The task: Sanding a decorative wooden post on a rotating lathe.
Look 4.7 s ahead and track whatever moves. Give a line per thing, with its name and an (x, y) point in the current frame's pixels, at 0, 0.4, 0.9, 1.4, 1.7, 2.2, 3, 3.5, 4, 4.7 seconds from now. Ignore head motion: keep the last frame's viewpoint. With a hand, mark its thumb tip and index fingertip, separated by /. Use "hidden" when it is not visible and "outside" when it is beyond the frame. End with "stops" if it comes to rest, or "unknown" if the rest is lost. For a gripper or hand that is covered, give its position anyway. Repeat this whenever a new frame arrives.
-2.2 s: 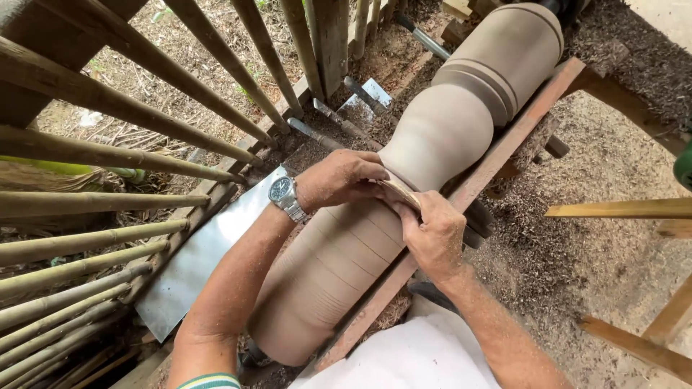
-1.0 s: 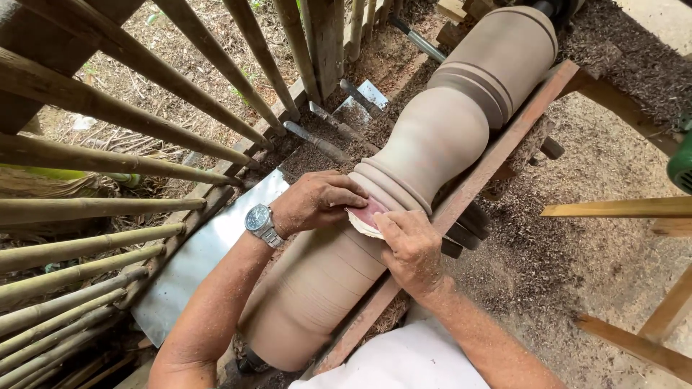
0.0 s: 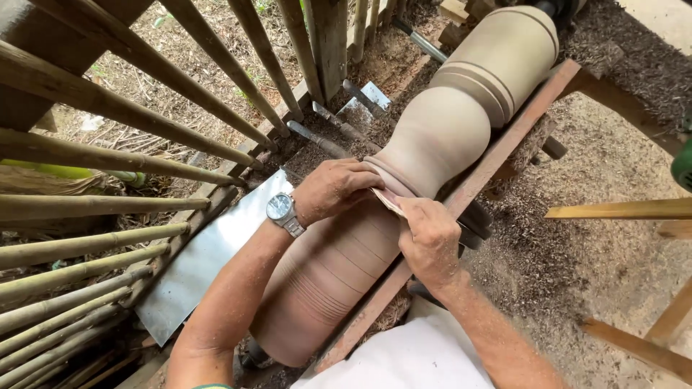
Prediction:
reddish sandpaper with backing pad: (389, 202) (383, 204) (378, 201) (380, 197) (385, 201) (386, 198) (399, 180) (407, 180) (403, 182) (415, 177)
left hand: (371, 194)/(379, 183) (361, 200)/(377, 188) (356, 203)/(373, 186) (361, 197)/(375, 181) (368, 194)/(377, 182) (371, 195)/(376, 182) (381, 179)/(384, 168) (389, 177)/(388, 165) (387, 188)/(390, 173) (397, 176)/(399, 162)
right hand: (414, 223)/(401, 196) (409, 227)/(395, 199) (402, 228)/(390, 197) (406, 221)/(391, 194) (408, 215)/(395, 194) (412, 218)/(397, 193) (403, 192)/(407, 180) (401, 193)/(408, 180) (398, 193)/(414, 190) (415, 183)/(425, 177)

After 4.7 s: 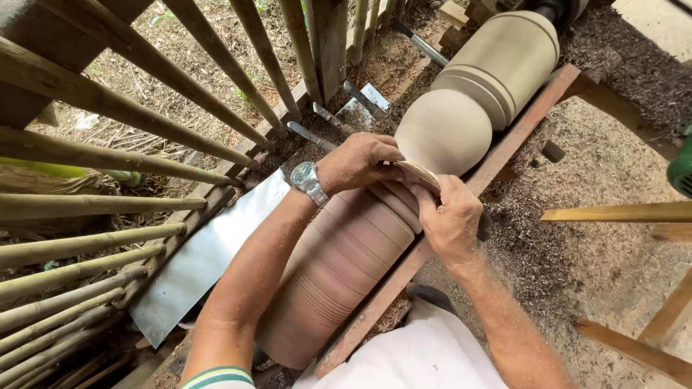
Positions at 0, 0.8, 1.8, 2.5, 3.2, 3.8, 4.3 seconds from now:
reddish sandpaper with backing pad: (417, 177) (423, 171) (417, 168) (407, 199) (399, 202) (399, 202) (453, 176)
left hand: (399, 176)/(401, 162) (406, 174)/(408, 163) (399, 176)/(399, 163) (385, 192)/(400, 183) (379, 196)/(398, 187) (377, 196)/(398, 183) (436, 178)/(434, 173)
right hand: (417, 183)/(427, 177) (419, 181)/(434, 175) (412, 182)/(427, 180) (432, 219)/(418, 189) (423, 229)/(414, 195) (426, 226)/(414, 196) (474, 170)/(445, 161)

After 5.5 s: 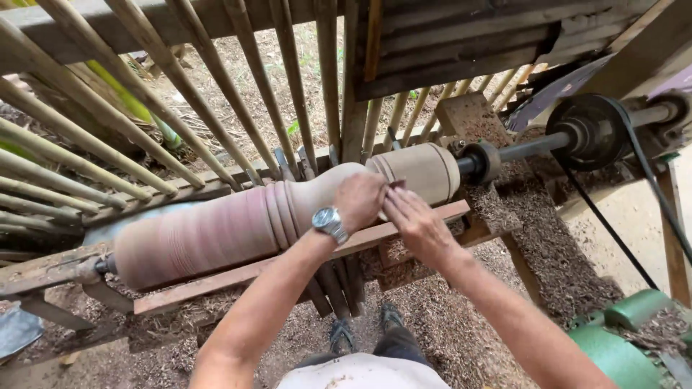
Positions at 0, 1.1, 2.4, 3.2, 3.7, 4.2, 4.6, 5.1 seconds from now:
reddish sandpaper with backing pad: (394, 190) (401, 165) (413, 161) (424, 156) (414, 155) (411, 160) stops
left hand: (387, 185)/(377, 199) (394, 161)/(392, 163) (411, 156)/(409, 156) (415, 154)/(413, 155) (411, 153)/(410, 155) (404, 156)/(404, 157) (398, 154)/(397, 155) (397, 155)/(396, 155)
right hand: (405, 210)/(384, 196) (413, 182)/(396, 168) (427, 177)/(414, 164) (436, 175)/(419, 161) (429, 174)/(417, 159) (426, 174)/(412, 160) (415, 175)/(403, 160) (419, 178)/(400, 161)

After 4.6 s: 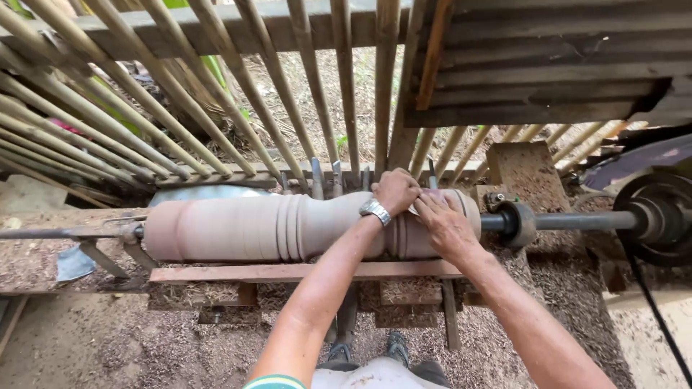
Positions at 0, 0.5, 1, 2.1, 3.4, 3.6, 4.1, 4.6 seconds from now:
reddish sandpaper with backing pad: (422, 199) (423, 198) (405, 203) (422, 201) (446, 200) (450, 200) (448, 201) (432, 196)
left hand: (418, 189)/(418, 189) (417, 190)/(417, 189) (403, 194)/(401, 192) (416, 191)/(415, 191) (440, 192)/(439, 192) (446, 193)/(446, 193) (444, 192)/(444, 191) (430, 190)/(431, 190)
right hand: (426, 216)/(418, 198) (431, 219)/(415, 198) (424, 220)/(400, 197) (430, 220)/(416, 199) (446, 217)/(441, 201) (456, 218)/(447, 201) (456, 218)/(445, 201) (443, 217)/(432, 199)

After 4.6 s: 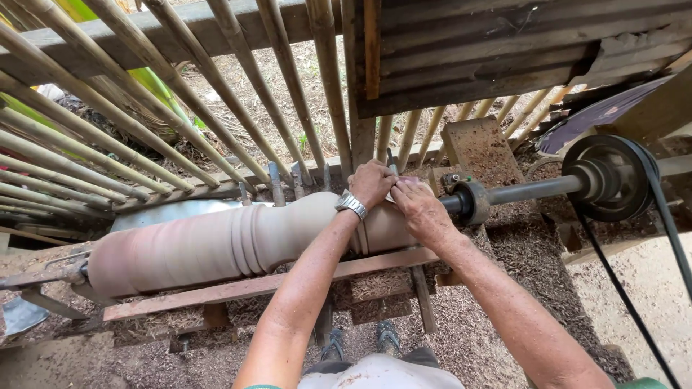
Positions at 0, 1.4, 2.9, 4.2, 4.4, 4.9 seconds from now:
reddish sandpaper with backing pad: (395, 183) (373, 194) (436, 182) (467, 205) (463, 211) (427, 205)
left hand: (392, 176)/(394, 177) (367, 185)/(368, 186) (427, 167)/(424, 177) (444, 202)/(446, 198) (437, 211)/(439, 206) (356, 298)/(357, 291)
right hand: (407, 202)/(394, 186) (386, 211)/(368, 193) (441, 196)/(434, 180) (485, 203)/(469, 199) (467, 216)/(455, 206) (427, 215)/(425, 197)

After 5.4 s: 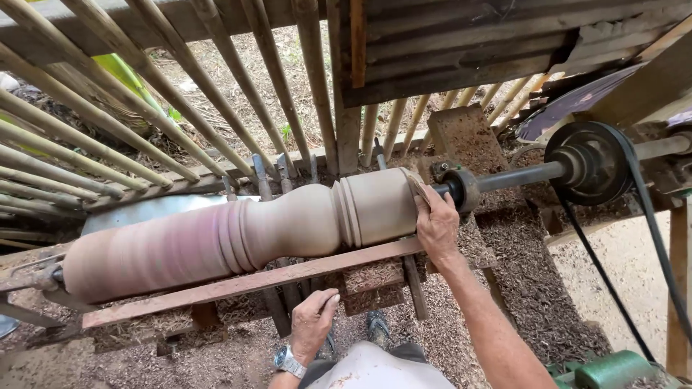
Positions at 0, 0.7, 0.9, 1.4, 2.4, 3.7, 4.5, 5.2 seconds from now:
reddish sandpaper with backing pad: (417, 189) (419, 190) (420, 191) (429, 180) (426, 201) (428, 193) (424, 203) (423, 202)
left hand: (336, 297)/(335, 291) (320, 276)/(308, 281) stops
right hand: (418, 197)/(419, 182) (419, 195)/(418, 183) (420, 195)/(419, 182) (430, 186)/(424, 174) (423, 206)/(426, 187) (429, 200)/(430, 179) (421, 208)/(425, 191) (421, 208)/(424, 190)

